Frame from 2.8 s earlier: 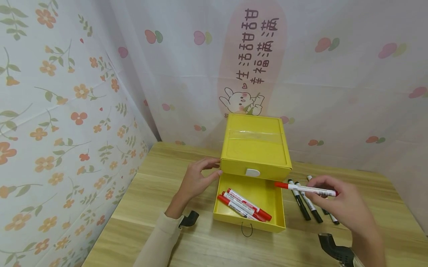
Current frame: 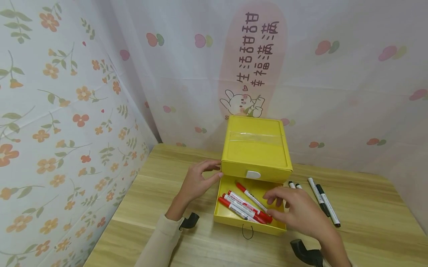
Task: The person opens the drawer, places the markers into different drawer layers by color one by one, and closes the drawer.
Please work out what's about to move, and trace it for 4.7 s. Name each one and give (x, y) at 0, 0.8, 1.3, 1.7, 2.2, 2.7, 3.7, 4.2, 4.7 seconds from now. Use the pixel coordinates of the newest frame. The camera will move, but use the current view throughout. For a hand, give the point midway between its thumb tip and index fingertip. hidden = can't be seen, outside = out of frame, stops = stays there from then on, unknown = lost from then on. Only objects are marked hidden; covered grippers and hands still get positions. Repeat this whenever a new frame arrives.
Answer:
yellow drawer with black loop handle: (250, 208) (250, 208) (251, 209) (251, 205) (251, 197) (251, 194) (251, 190) (251, 188) (251, 185)
right hand: (267, 207) (263, 228) (272, 229) (271, 221) (270, 205) (262, 208) (255, 206) (253, 196) (255, 192)

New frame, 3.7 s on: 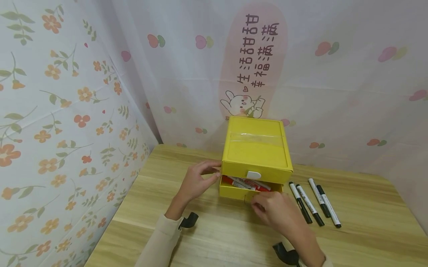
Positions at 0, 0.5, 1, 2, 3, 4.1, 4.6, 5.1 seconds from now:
yellow drawer with white handle: hidden (247, 198) (247, 198) (248, 196) (248, 198) (247, 212) (247, 217) (247, 217)
left hand: (224, 170) (223, 173) (224, 174) (224, 175) (226, 181) stops
right hand: (255, 207) (253, 197) (256, 193) (255, 200) (254, 204) (252, 238) (253, 248) (259, 240)

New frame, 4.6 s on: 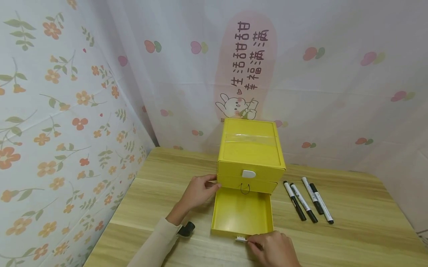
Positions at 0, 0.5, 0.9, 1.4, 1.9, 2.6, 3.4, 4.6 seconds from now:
black and white marker: (294, 201) (294, 201) (294, 201) (293, 198) (292, 198) (292, 198) (291, 200) (288, 209)
right hand: (249, 245) (255, 237) (284, 205) (295, 198) (295, 199) (295, 202) (295, 202) (292, 213)

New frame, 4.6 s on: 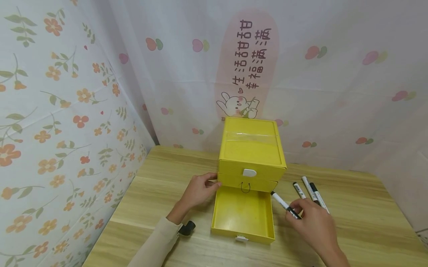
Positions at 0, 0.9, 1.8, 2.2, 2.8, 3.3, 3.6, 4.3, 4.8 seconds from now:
black and white marker: (289, 208) (258, 208) (235, 209) (233, 213) (232, 219) stops
right hand: (292, 212) (261, 212) (241, 213) (239, 217) (239, 215) (260, 210) (282, 199) (300, 187) (302, 187)

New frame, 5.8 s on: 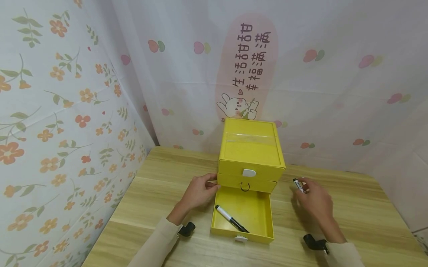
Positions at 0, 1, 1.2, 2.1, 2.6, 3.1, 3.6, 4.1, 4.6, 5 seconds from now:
black and white marker: (301, 189) (308, 197) (306, 198) (275, 210) (257, 206) (248, 210) (245, 212) (242, 213) (239, 216) (239, 216)
right hand: (300, 185) (304, 188) (302, 191) (266, 200) (249, 197) (239, 199) (237, 202) (235, 204) (236, 204) (244, 204)

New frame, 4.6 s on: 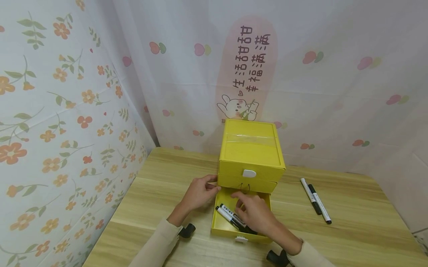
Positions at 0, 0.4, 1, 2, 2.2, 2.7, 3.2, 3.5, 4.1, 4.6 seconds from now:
right hand: (236, 204) (244, 205) (276, 197) (309, 188) (312, 189) (312, 194) (310, 196) (310, 197) (310, 199) (313, 193)

